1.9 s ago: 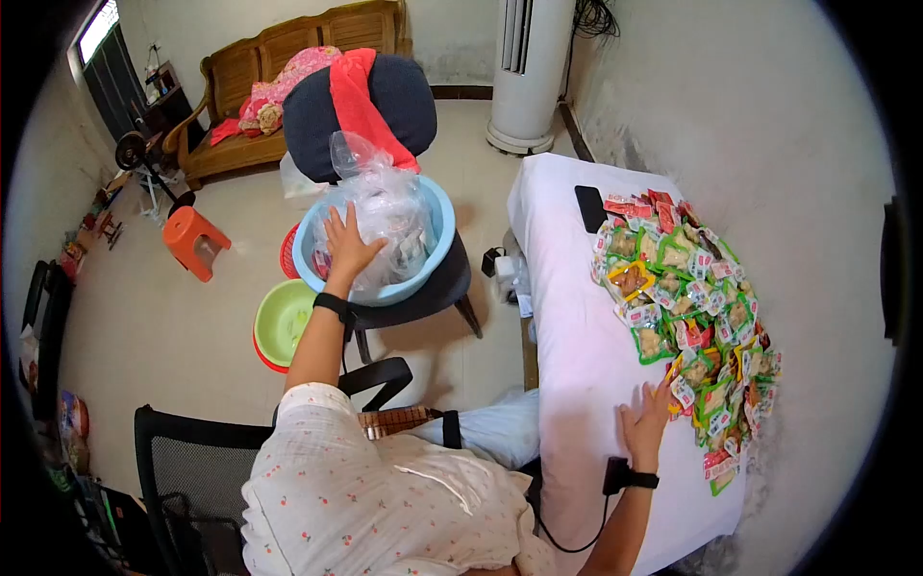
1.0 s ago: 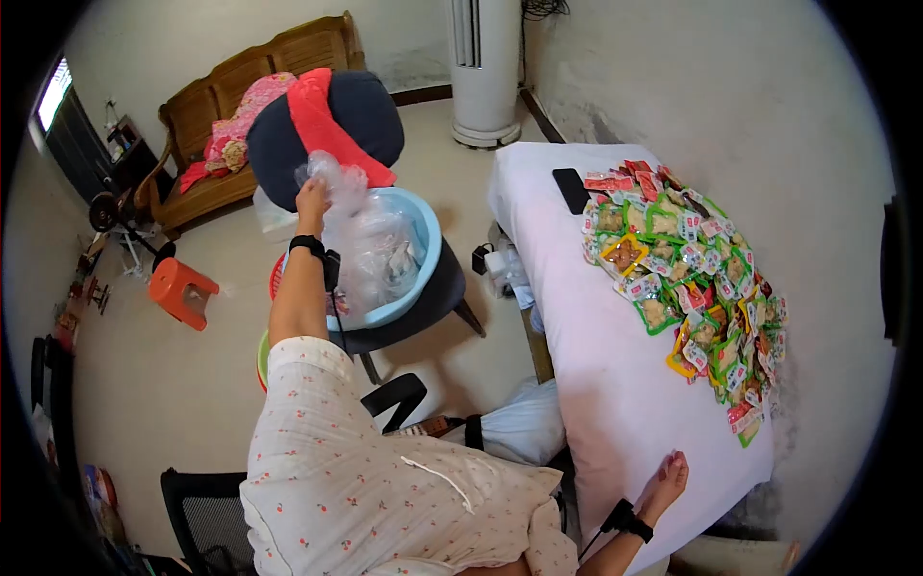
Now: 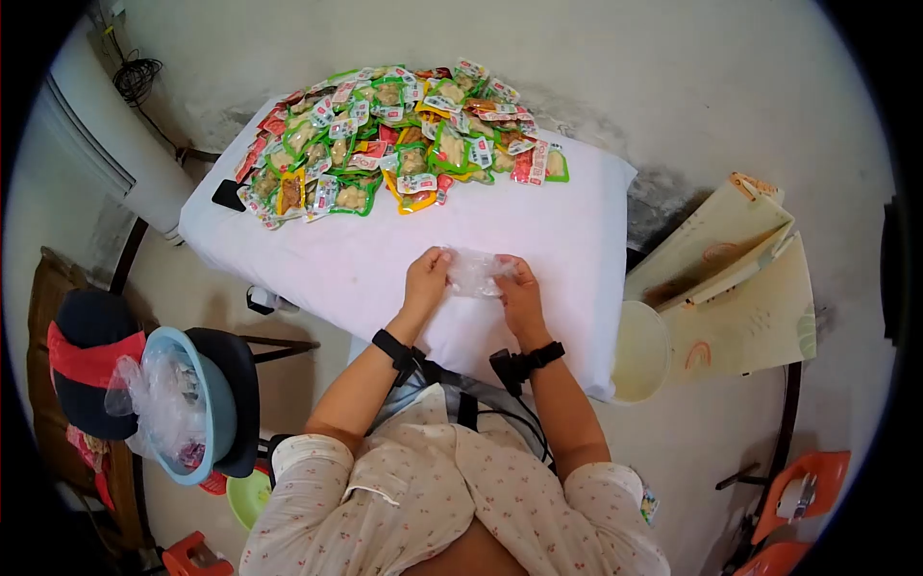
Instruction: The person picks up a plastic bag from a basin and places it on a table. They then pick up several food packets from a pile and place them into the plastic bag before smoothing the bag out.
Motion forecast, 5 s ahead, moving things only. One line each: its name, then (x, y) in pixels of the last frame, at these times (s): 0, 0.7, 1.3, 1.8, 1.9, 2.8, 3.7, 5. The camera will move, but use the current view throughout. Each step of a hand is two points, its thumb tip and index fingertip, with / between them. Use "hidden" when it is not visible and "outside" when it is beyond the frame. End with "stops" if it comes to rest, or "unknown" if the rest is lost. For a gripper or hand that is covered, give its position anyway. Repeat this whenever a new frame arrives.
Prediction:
clear plastic bag: (473, 274) (445, 256) (458, 259) (471, 258) (475, 257) (471, 268) (470, 271) (453, 258)
left hand: (450, 252)/(456, 257) (404, 228)/(395, 226) (400, 238)/(408, 238) (424, 243)/(423, 224) (430, 241)/(421, 212) (507, 317)/(518, 301) (437, 220)/(437, 229) (389, 265)/(372, 264)
right hand: (493, 271)/(495, 253) (511, 240)/(484, 233) (523, 231)/(513, 230) (518, 250)/(526, 240) (521, 246)/(530, 234) (527, 243)/(528, 243) (529, 278)/(522, 267) (511, 233)/(522, 228)

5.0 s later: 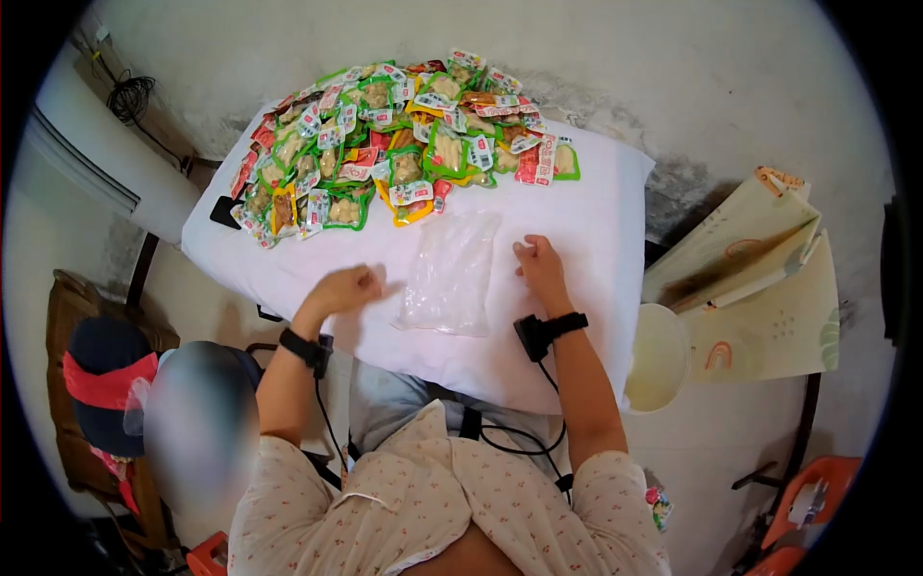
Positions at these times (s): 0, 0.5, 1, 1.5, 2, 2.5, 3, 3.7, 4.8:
clear plastic bag: (451, 274) (454, 280) (417, 299) (413, 303) (414, 304) (410, 304) (417, 298) stops
red and white food packets: (537, 160) (537, 160) (537, 160) (537, 160) (537, 160) (511, 161) (448, 148) (332, 142) (332, 142)
red and yellow food packets: (498, 105) (498, 105) (498, 105) (498, 105) (498, 105) (498, 105) (498, 105) (513, 136) (384, 66)
left hand: (383, 286)/(366, 284) (429, 222)/(428, 219) (381, 245)/(385, 239) stops
right hand: (514, 244)/(527, 236) (494, 228)/(498, 227) (446, 270)/(458, 231) (481, 221)/(481, 193) (623, 212)/(649, 200) (501, 144)/(517, 133) (455, 129)/(462, 117) (543, 112)/(575, 133) (397, 73)/(398, 55)

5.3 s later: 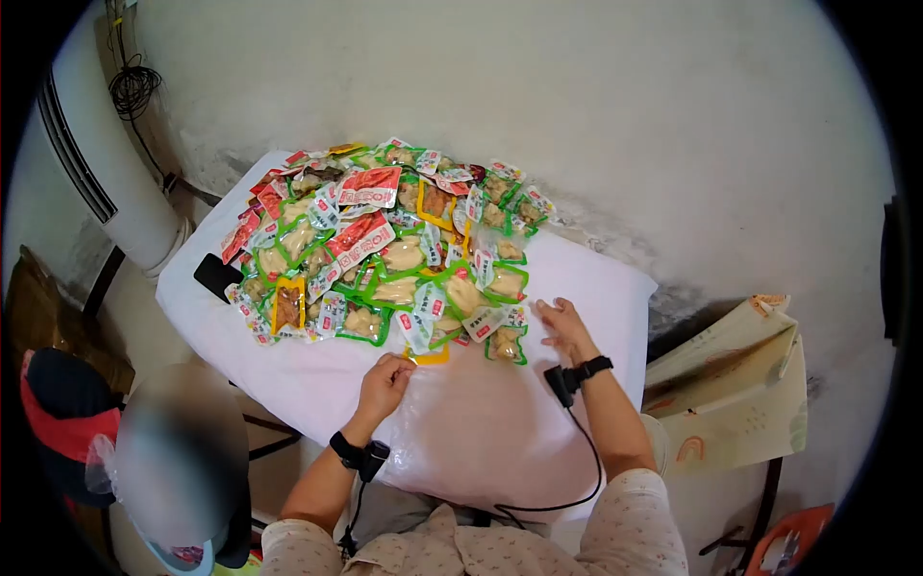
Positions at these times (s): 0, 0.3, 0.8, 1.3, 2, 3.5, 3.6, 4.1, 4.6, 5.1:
clear plastic bag: (437, 420) (436, 422) (440, 418) (445, 427) (479, 430) (484, 441) (483, 441) (513, 423) (519, 424) (551, 424)
clear plastic bag: hidden hidden (528, 231) (575, 239) (576, 358) (361, 350) (365, 365) (403, 379) (375, 383) (388, 391)
green food packet: (505, 341) (476, 329) (486, 331) stops
left hand: (408, 368)/(410, 364) (409, 372)/(411, 368) (411, 373)/(411, 370) (408, 370)/(410, 367) (451, 369)/(457, 360) (343, 353)/(335, 338) (336, 365)/(327, 351) (375, 362)/(363, 328) (448, 409)/(449, 385) (533, 472)/(539, 443)
right hand: (532, 293)/(555, 290) (482, 281)/(498, 274) (519, 233)/(527, 232) (598, 261)/(594, 262) (617, 359)/(619, 357) (525, 402)/(539, 381) (524, 405)/(533, 392) (567, 396)/(567, 395) (574, 396)/(577, 394) (582, 381)/(584, 382)

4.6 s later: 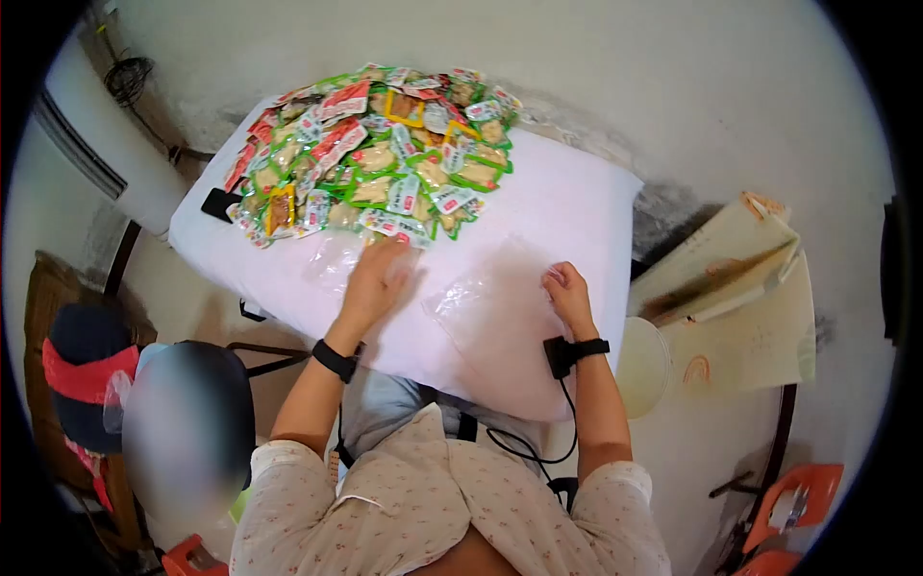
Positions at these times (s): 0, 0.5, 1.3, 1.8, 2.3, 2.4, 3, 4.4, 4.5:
clear plastic bag: (493, 302) (523, 300) (503, 291) (507, 295) (511, 314) (516, 312) (524, 298) (528, 287) (528, 289)
left hand: (408, 270)/(407, 244) (502, 345)/(508, 315) (475, 229)/(474, 236) (455, 255)/(452, 252) (528, 277)/(538, 258) (522, 248)/(521, 234) (537, 230)/(536, 227) (519, 257)/(514, 220) (514, 253)/(503, 215)
right hand: (547, 272)/(550, 271) (557, 260)/(560, 264) (554, 254)/(556, 257) (558, 316)/(568, 293) (555, 331)/(568, 303) (554, 334)/(567, 305) (561, 330)/(570, 305) (544, 282)/(559, 243) (545, 280)/(561, 243)

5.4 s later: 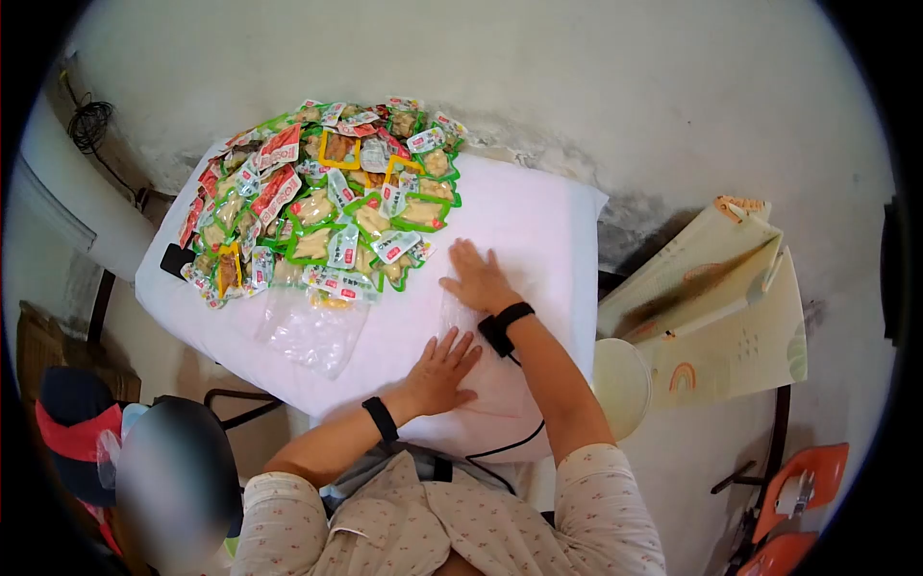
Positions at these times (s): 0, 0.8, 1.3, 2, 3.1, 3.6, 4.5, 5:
clear plastic bag: (487, 331) (485, 326) (485, 324) (488, 324) (490, 332) (513, 333) (469, 315) (465, 329)
clear plastic bag: (310, 328) (310, 328) (310, 328) (310, 328) (310, 328) (310, 328) (303, 325) (349, 373)
left hand: (472, 393)/(476, 346) (473, 392)/(477, 347) (473, 393)/(477, 347) (473, 394)/(479, 349) (471, 393)/(479, 347) (481, 360)/(486, 315) (353, 370)/(329, 333) (290, 354)/(263, 337)
right hand: (442, 284)/(450, 250) (454, 204)/(460, 179) (572, 200)/(597, 194) (612, 223)/(634, 224) (549, 311)/(559, 281) (505, 319)/(508, 280) (496, 287)/(505, 267) (378, 350)/(386, 318)

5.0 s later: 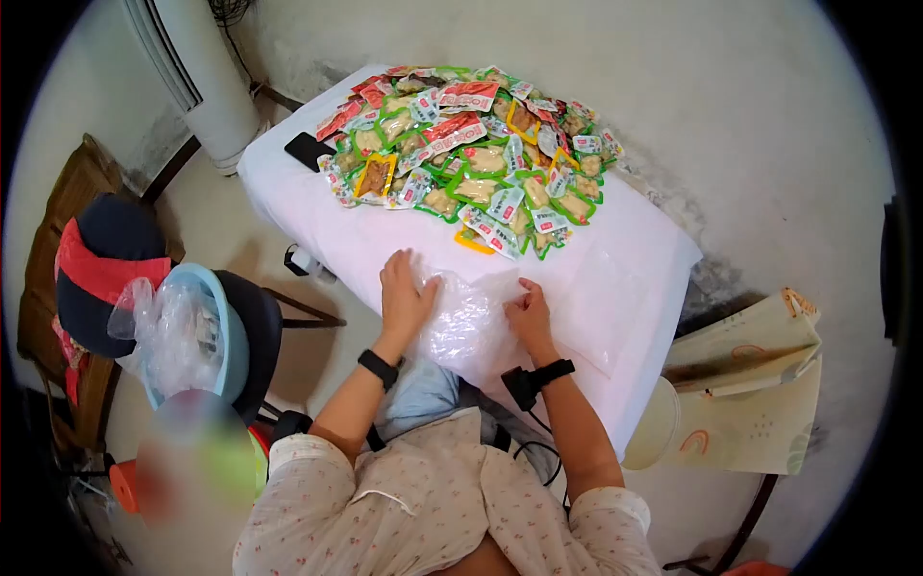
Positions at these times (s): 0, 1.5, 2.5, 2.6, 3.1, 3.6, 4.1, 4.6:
clear plastic bag: (464, 314) (463, 306) (458, 306) (454, 306) (449, 315) stops
left hand: (435, 273)/(417, 246) (424, 262)/(423, 259) (435, 227)/(436, 237) (432, 223)/(428, 232) (405, 256)/(402, 251) (448, 318)/(453, 286) (430, 310)/(426, 272) (402, 321)/(381, 300)
right hand: (504, 302)/(519, 279) (505, 301)/(502, 300) (513, 305)/(513, 305) (508, 305)/(510, 309) (512, 312)/(513, 315) (492, 331)/(504, 312) (449, 306)/(458, 258) (468, 284)/(478, 249)

